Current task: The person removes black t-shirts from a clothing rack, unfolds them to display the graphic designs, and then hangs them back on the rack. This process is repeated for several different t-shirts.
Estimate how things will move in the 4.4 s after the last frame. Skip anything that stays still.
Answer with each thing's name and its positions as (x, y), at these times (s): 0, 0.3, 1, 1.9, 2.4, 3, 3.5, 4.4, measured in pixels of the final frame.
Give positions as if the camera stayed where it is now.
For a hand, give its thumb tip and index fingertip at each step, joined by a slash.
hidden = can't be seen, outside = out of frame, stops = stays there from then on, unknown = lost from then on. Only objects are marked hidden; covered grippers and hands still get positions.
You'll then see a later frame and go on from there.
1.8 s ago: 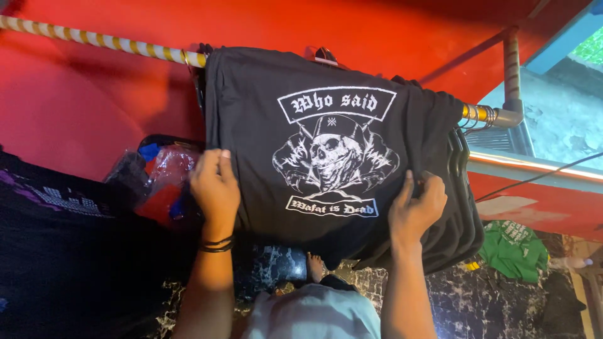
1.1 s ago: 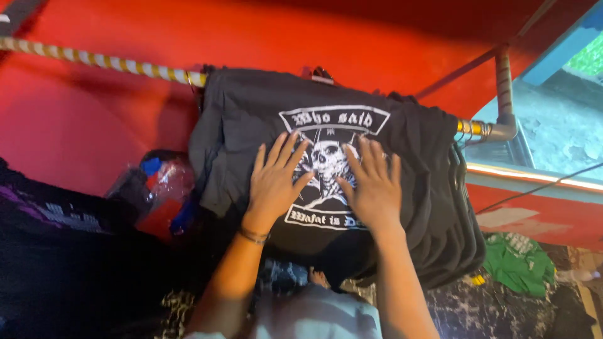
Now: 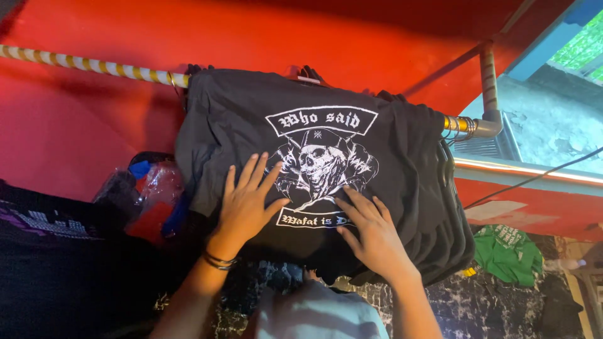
left hand: (287, 202)/(281, 164) (317, 219)/(323, 184) (298, 205)/(291, 169) (310, 150)/(302, 113) (308, 150)/(292, 115) (297, 94)/(292, 76) (293, 93)/(292, 96) (280, 110)/(274, 86)
right hand: (339, 229)/(335, 202) (321, 226)/(320, 194) (333, 211)/(334, 172) (327, 150)/(337, 112) (347, 143)/(373, 110) (349, 96)/(357, 93) (345, 83)/(349, 92) (351, 95)/(356, 81)

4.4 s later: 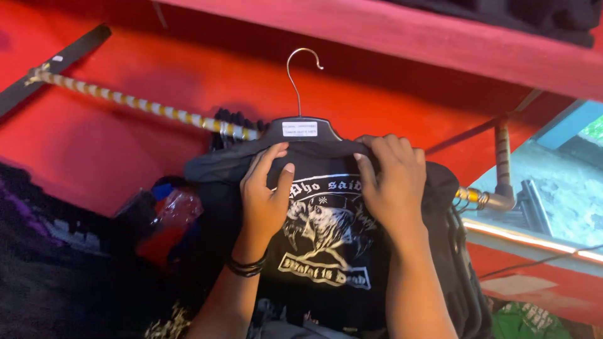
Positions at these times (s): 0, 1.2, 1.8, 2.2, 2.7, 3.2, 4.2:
black skull-print t-shirt on black hanger: (322, 226) outside outside outside outside outside outside
left hand: (289, 164)/(286, 143) outside outside outside outside outside outside
right hand: (357, 158)/(362, 146) outside outside outside outside outside outside

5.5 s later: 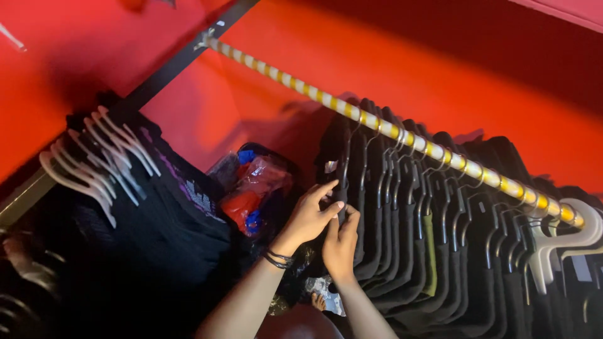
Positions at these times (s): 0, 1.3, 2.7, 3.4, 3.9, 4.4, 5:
Black Sabbath t-shirt on white hanger: (188, 193) (188, 193) (203, 202) (215, 177) (228, 178) (237, 156) (229, 151)
left hand: (338, 204)/(338, 181) (350, 138)/(353, 135) (164, 215)/(160, 200) (167, 221)/(165, 208) (159, 221)/(158, 210) (161, 197)/(157, 189) (157, 196)/(155, 188)
right hand: (337, 215)/(340, 207) (343, 218)/(347, 209) (188, 215)/(187, 191) (224, 169)/(230, 166) (232, 140)/(230, 146) (255, 105)/(253, 106) (258, 109)/(257, 110)

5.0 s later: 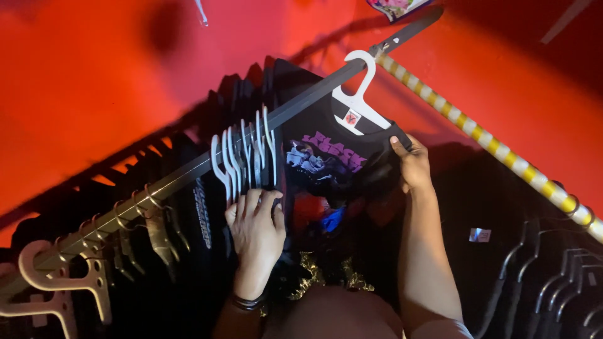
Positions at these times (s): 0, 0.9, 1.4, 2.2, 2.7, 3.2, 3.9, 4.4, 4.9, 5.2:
Black Sabbath t-shirt on white hanger: (330, 165) (323, 153) (304, 162) (311, 180) (316, 227) outside outside outside outside outside
left hand: (279, 207)/(279, 199) (285, 197)/(287, 199) (279, 207)/(282, 196) (289, 214)/(286, 201) (289, 225)/(286, 212) (361, 269)/(364, 249) outside outside outside outside
right hand: (394, 139)/(391, 140) (324, 168)/(324, 169) (293, 195)/(296, 193) (319, 181)/(324, 190) (341, 244)/(344, 259) outside outside outside outside outside

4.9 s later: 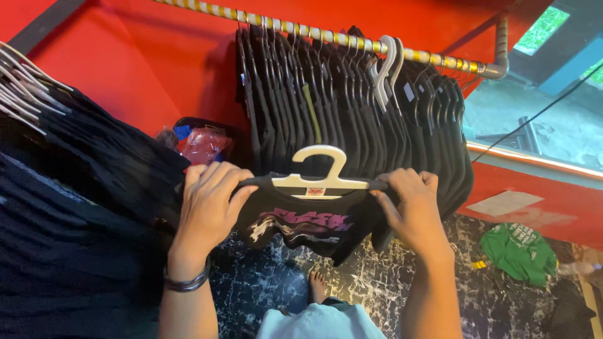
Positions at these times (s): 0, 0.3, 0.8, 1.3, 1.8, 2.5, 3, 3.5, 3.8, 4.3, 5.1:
Black Sabbath t-shirt on white hanger: (303, 221) (308, 234) (348, 178) (349, 89) (340, 88) (338, 97) (340, 98) (340, 97) (343, 87) (343, 89) (346, 69)
left hand: (255, 186)/(253, 181) (258, 197)/(257, 193) (268, 167)/(284, 160) (312, 33)/(306, 13) (307, 11)/outside (314, 104)/(308, 75) (329, 115)/(331, 90) (310, 110)/(312, 81) (329, 82)/(330, 50) (335, 22)/(328, 24) (337, 17)/(333, 0)
right hand: (374, 195)/(377, 188) (388, 201)/(386, 197) (403, 198)/(461, 192) (405, 45)/(428, 28) (383, 27)/(401, 7) (364, 116)/(382, 89) (348, 121)/(358, 92) (362, 132)/(376, 93) (361, 100)/(377, 61) (377, 29)/(385, 39) (392, 22)/(405, 6)

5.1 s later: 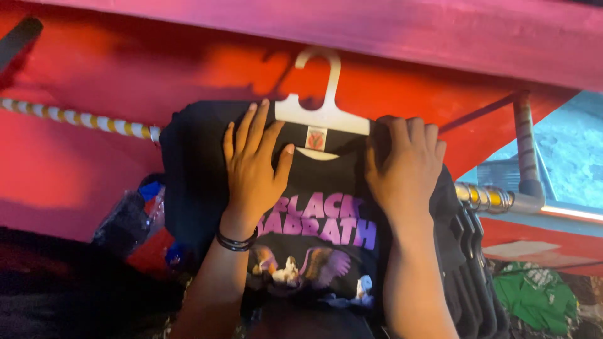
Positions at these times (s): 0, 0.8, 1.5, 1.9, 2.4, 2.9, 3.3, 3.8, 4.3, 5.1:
Black Sabbath t-shirt on white hanger: (309, 221) (276, 297) outside outside outside outside outside outside (152, 232) (155, 225)
left hand: (291, 147)/(283, 124) (246, 257)/(242, 222) outside outside outside outside outside outside/(44, 328) (158, 200)/(139, 170) (113, 222)/(112, 206)
right hand: (369, 146)/(387, 127) (354, 266)/(361, 259) outside outside outside outside outside outside (171, 247)/(175, 257) (170, 236)/(174, 246)

